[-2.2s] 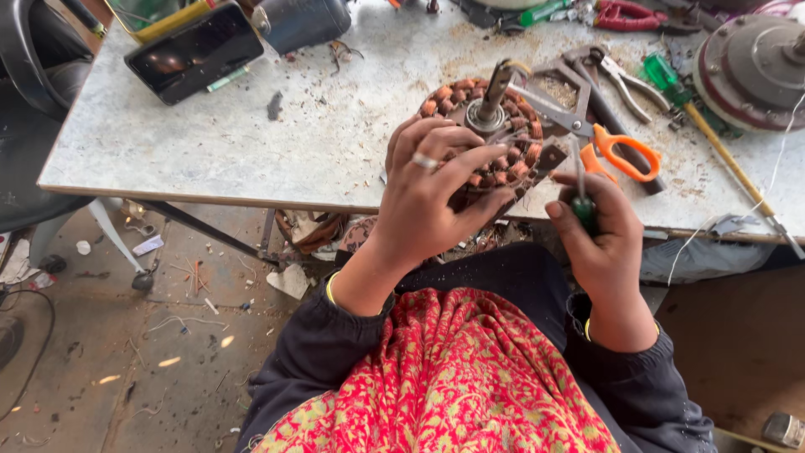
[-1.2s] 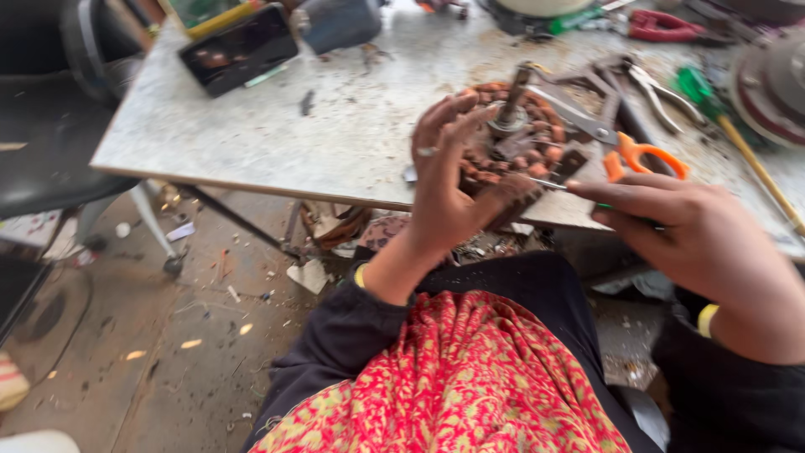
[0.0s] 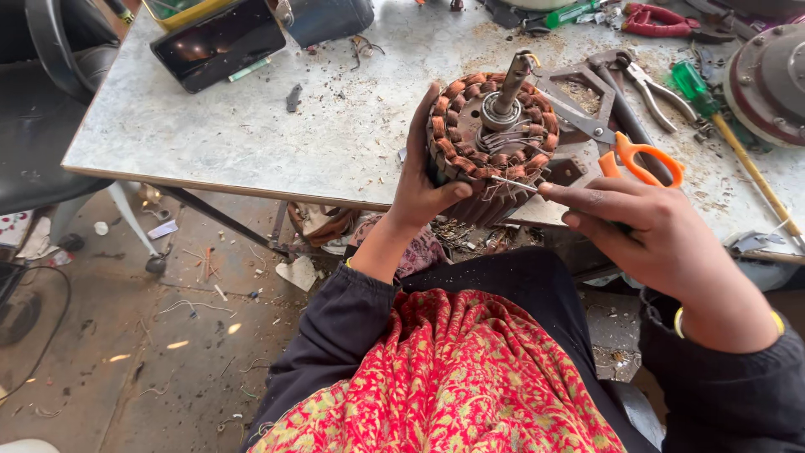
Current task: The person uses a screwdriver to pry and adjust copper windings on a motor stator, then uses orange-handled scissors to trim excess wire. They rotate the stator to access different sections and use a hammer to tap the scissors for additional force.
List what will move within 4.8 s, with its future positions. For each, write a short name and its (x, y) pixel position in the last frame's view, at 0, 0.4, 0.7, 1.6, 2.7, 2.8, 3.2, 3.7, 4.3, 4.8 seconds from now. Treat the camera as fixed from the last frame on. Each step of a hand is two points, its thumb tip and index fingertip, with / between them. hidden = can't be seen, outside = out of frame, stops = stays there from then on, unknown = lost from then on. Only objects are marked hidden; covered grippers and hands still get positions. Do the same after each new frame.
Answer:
copper-wound motor stator: (493, 130) (498, 130) (497, 130) (496, 131) (502, 141) (504, 142) (501, 141) (506, 135) stops
small green-handled screwdriver: (536, 190) (540, 186) (533, 191) (530, 190) (559, 201) (558, 202) (560, 199) (554, 202) (583, 208) (620, 203)
left hand: (467, 195)/(434, 90) (474, 199)/(439, 92) (476, 203)/(440, 98) (466, 202)/(439, 94) (501, 161)/(488, 151) (490, 148)/(483, 141) (494, 181)/(482, 170) (474, 164)/(478, 153) (461, 143)/(459, 134) (494, 160)/(470, 156)
right hand: (573, 227)/(543, 190) (588, 221)/(553, 187) (584, 225)/(545, 187) (563, 233)/(540, 183) (540, 190)/(548, 188) (536, 190)/(542, 189) (539, 188)/(546, 186) (532, 187)/(540, 187) (565, 188)/(575, 182) (611, 211)/(617, 184)

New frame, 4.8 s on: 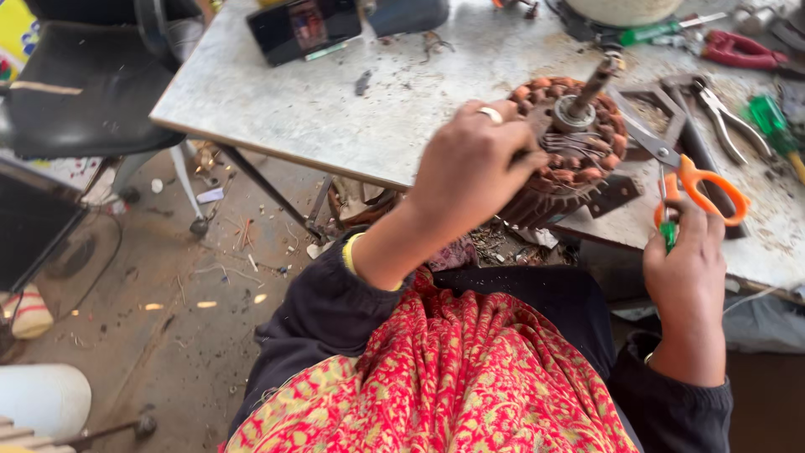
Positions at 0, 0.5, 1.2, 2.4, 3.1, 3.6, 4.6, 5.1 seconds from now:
small green-handled screwdriver: (667, 224) (678, 230) (609, 225) (654, 222) (622, 215) stops
orange-handled scissors: (672, 160) (672, 160) (672, 160) (672, 160) (672, 160) (676, 157) (652, 246) (648, 249)
left hand: (546, 160)/(522, 154) (540, 161)/(523, 145) (539, 163)/(526, 154) (528, 187)/(546, 151) (509, 158)/(500, 134) (512, 161)/(522, 143) (535, 146)/(528, 133) (535, 148)/(528, 133)
right hand: (656, 231)/(667, 204) (670, 234)/(681, 198) (600, 234)/(599, 197) (644, 228)/(650, 202) (633, 206)/(639, 195) (692, 203)/(717, 165) (695, 322)/(695, 254) (671, 330)/(682, 254)

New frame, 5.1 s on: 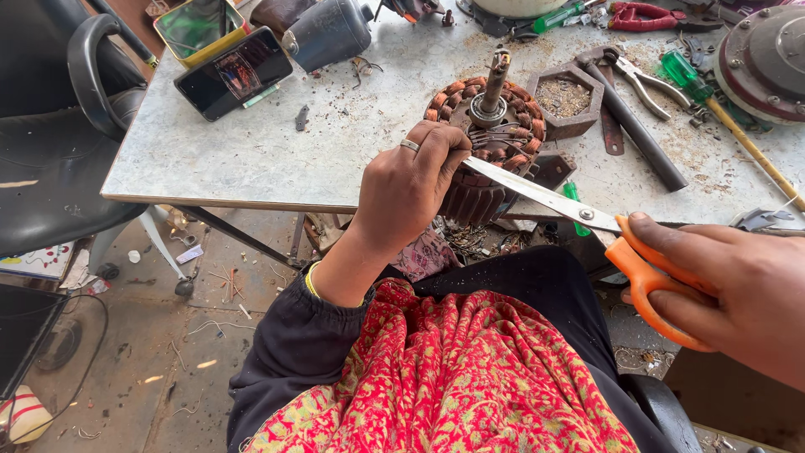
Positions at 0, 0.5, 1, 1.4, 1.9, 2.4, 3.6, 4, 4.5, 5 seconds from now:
copper-wound motor stator: (485, 126) (486, 127) (485, 124) (485, 124) (493, 130) (487, 134) (472, 138) stops
small green-handled screwdriver: (572, 193) (572, 193) (572, 193) (572, 193) (572, 193) (572, 193) (572, 193) (574, 204) (586, 202) (590, 203)
orange-handled scissors: (601, 220) (590, 244) (630, 250) (662, 211) (688, 140) (639, 134) (656, 127) stops
left hand: (467, 151)/(456, 139) (457, 143)/(447, 136) (447, 224)/(445, 215) (402, 189)/(389, 154) (471, 173)/(470, 160) (461, 187)/(454, 171) (261, 190)/(251, 167) (321, 206)/(312, 169) (350, 246)/(333, 190) (375, 273)/(351, 203)
right hand: (640, 293)/(634, 218) (630, 288)/(607, 250) (666, 308)/(655, 242) (679, 267)/(691, 210) (681, 186)/(710, 162) (640, 168)/(650, 143) (545, 212)/(573, 171) (572, 228)/(581, 210) (581, 226)/(589, 212) (583, 227)/(592, 211)

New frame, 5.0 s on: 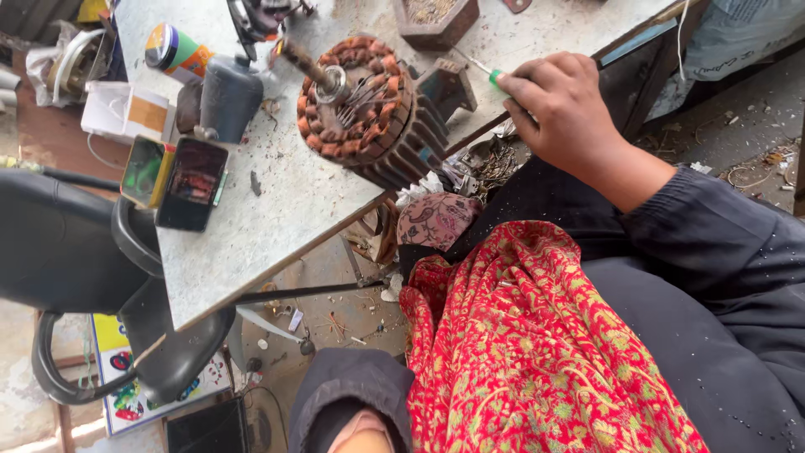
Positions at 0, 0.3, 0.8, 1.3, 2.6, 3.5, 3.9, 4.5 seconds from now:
copper-wound motor stator: (353, 101) (353, 101) (353, 101) (353, 101) (352, 101) (332, 106) (313, 130) (348, 109)
finned metal motor housing: (405, 154) (405, 154) (405, 154) (405, 154) (368, 158) (379, 163) stops
small green-handled screwdriver: (496, 77) (501, 85) (493, 89) (475, 82) (486, 83) (498, 85) stops
left hand: (322, 272)/(268, 234) (337, 242)/(277, 197) (344, 223)/(266, 173) (350, 192)/(255, 143) (392, 179)/(292, 147) (285, 94)/(293, 83) (245, 151)/(263, 112) (305, 150)/(319, 117)
right hand: (507, 101)/(503, 82) (514, 116)/(507, 92) (506, 116)/(497, 95) (490, 107)/(479, 87) (488, 98)/(476, 83) (482, 108)/(479, 55) (414, 207)/(398, 43) (379, 68)/(352, 42)

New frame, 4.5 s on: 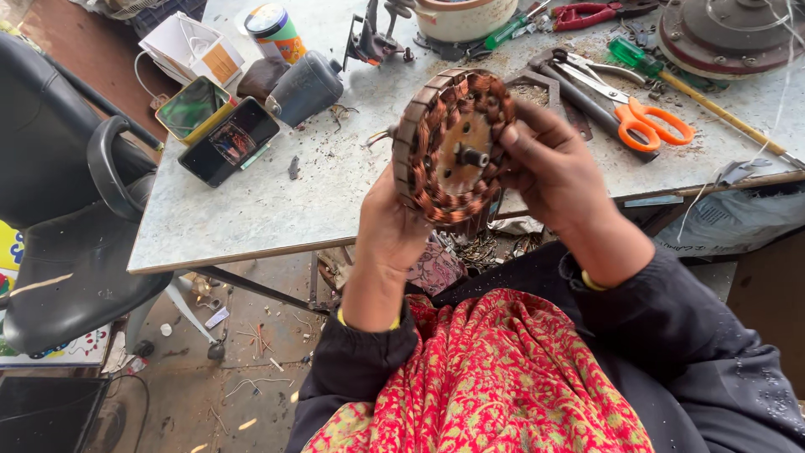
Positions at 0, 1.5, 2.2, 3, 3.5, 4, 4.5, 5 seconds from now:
copper-wound motor stator: (453, 148) (464, 152) (455, 132) (463, 131) (470, 127) (462, 126) (461, 126) (475, 127)
finned metal motor housing: (470, 219) (470, 219) (448, 178) (452, 182) (457, 181) (450, 177) (449, 177) (443, 172)
orange-handled scissors: (625, 104) (625, 104) (625, 104) (639, 127) (676, 128) (723, 196) (623, 250) (668, 263)
left hand: (410, 162)/(438, 143) (456, 217)/(409, 114) (482, 180)/(402, 125) (486, 194)/(408, 141) (482, 196)/(405, 138) (462, 195)/(405, 128) (455, 195)/(397, 128) (472, 197)/(403, 133)
right hand: (511, 133)/(495, 105) (486, 211)/(512, 103) (558, 139)/(590, 81) (661, 157)/(675, 141) (700, 161)/(720, 146) (789, 264)/(745, 237) (718, 284)/(663, 288) (761, 323)/(706, 301)

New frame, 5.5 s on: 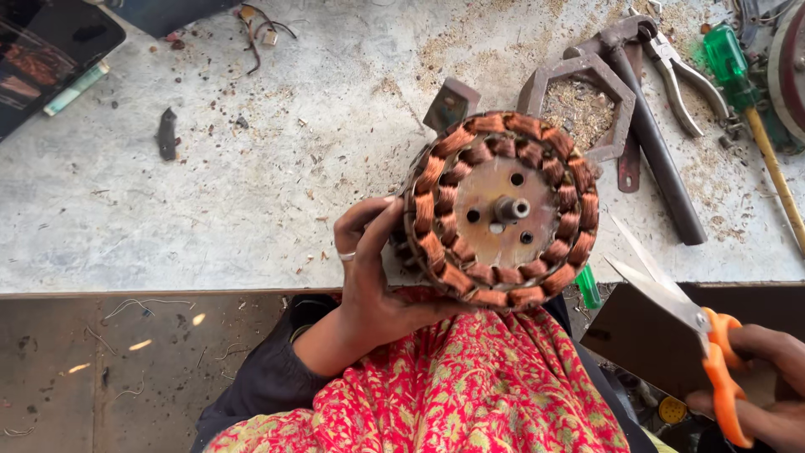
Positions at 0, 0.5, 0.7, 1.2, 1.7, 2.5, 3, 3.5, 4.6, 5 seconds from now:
copper-wound motor stator: (503, 210) (501, 207) (502, 205) (500, 200) (491, 201) (510, 194) (500, 202) (492, 204) (496, 213) (495, 207)
finned metal motor housing: (413, 226) (407, 234) (407, 238) (409, 231) (411, 256) (438, 248) (438, 258) (431, 272) (422, 274) (411, 262)
orange-handled scissors: (702, 322) (684, 400) (672, 368) (684, 354) (681, 248) (719, 115) stops
flat rusty metal blade: (628, 154) (628, 154) (628, 154) (628, 154) (628, 154) (639, 124) (645, 108) (711, 174) (538, 291) (683, 293)
dark metal hammer: (654, 138) (654, 138) (654, 138) (654, 138) (654, 138) (654, 138) (692, 119) (700, 177) stops
left hand: (470, 311)/(394, 206) (470, 305)/(392, 205) (471, 307)/(394, 205) (471, 307)/(395, 199) (476, 302)/(389, 202) (480, 293)/(406, 198) (478, 301)/(400, 208) (479, 314)/(377, 200) (490, 298)/(400, 246) (487, 294)/(400, 232)
right hand: (695, 399)/(717, 338) (695, 408)/(712, 374) (693, 409)/(710, 384) (713, 414)/(722, 392) (673, 300)/(705, 277) (620, 149)/(643, 146) (652, 137)/(675, 136) (732, 203)/(717, 206) (557, 356)/(570, 297) (657, 354)/(712, 292)

